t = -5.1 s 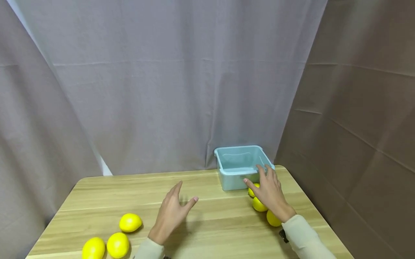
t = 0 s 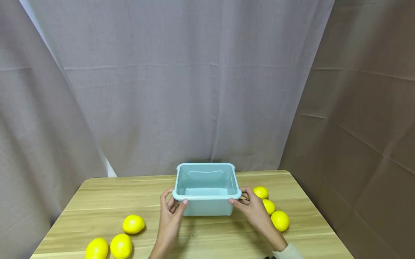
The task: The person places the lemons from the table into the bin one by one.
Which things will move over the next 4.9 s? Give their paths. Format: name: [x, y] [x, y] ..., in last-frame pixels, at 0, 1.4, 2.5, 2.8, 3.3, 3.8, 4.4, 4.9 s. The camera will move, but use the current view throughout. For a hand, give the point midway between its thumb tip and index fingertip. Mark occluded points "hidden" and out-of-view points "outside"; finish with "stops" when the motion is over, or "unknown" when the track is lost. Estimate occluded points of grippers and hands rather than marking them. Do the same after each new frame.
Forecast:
light blue plastic bin: [206, 189] [191, 197] [191, 203] [191, 204] [191, 206] [193, 209] stops
left hand: [187, 193] [172, 207] [170, 217] [170, 218] [170, 216] [169, 216] [164, 198] [166, 186]
right hand: [239, 195] [226, 201] [225, 210] [225, 211] [224, 213] [227, 216] stops

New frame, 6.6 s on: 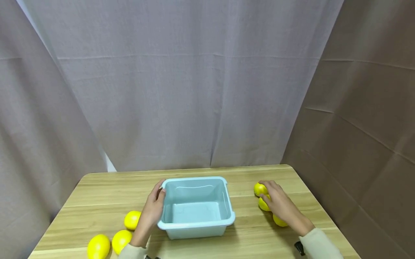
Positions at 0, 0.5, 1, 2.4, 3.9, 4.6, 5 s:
yellow lemon: [262, 189] [262, 189] [261, 189] [252, 186] [239, 193] [239, 196] [240, 197]
right hand: [266, 188] [267, 184] [265, 185] [255, 186] [242, 192] [241, 195] [241, 195]

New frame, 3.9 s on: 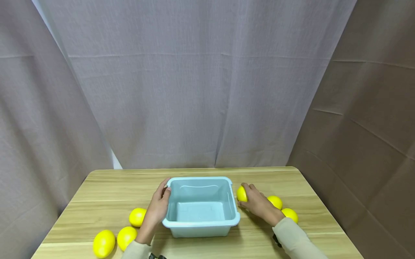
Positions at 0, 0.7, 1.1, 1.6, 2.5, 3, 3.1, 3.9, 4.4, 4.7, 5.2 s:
yellow lemon: [244, 194] [244, 196] [244, 198] [245, 197] [247, 193] [246, 192] [245, 191] [235, 192] [225, 192] [218, 193] [212, 196]
right hand: [246, 193] [245, 196] [245, 196] [245, 195] [246, 191] [246, 191] [245, 190] [235, 190] [227, 191] [218, 194] [213, 194]

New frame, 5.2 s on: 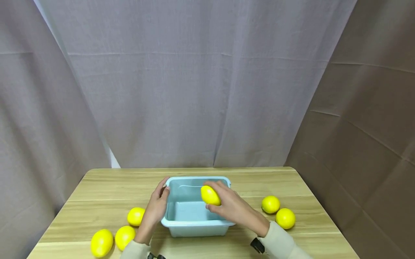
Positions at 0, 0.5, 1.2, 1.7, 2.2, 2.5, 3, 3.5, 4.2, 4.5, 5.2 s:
yellow lemon: [211, 196] [208, 199] [204, 198] [197, 206] [197, 209] [198, 212] [198, 216] [198, 218] [201, 213] stops
right hand: [212, 194] [211, 199] [208, 198] [201, 209] [201, 211] [202, 213] [204, 218] [203, 218] [203, 212] [208, 208] [223, 194]

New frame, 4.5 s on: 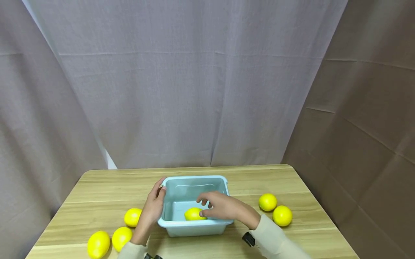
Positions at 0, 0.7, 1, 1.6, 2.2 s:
right hand: [205, 208] [219, 192] [228, 183] [235, 182] [232, 181]

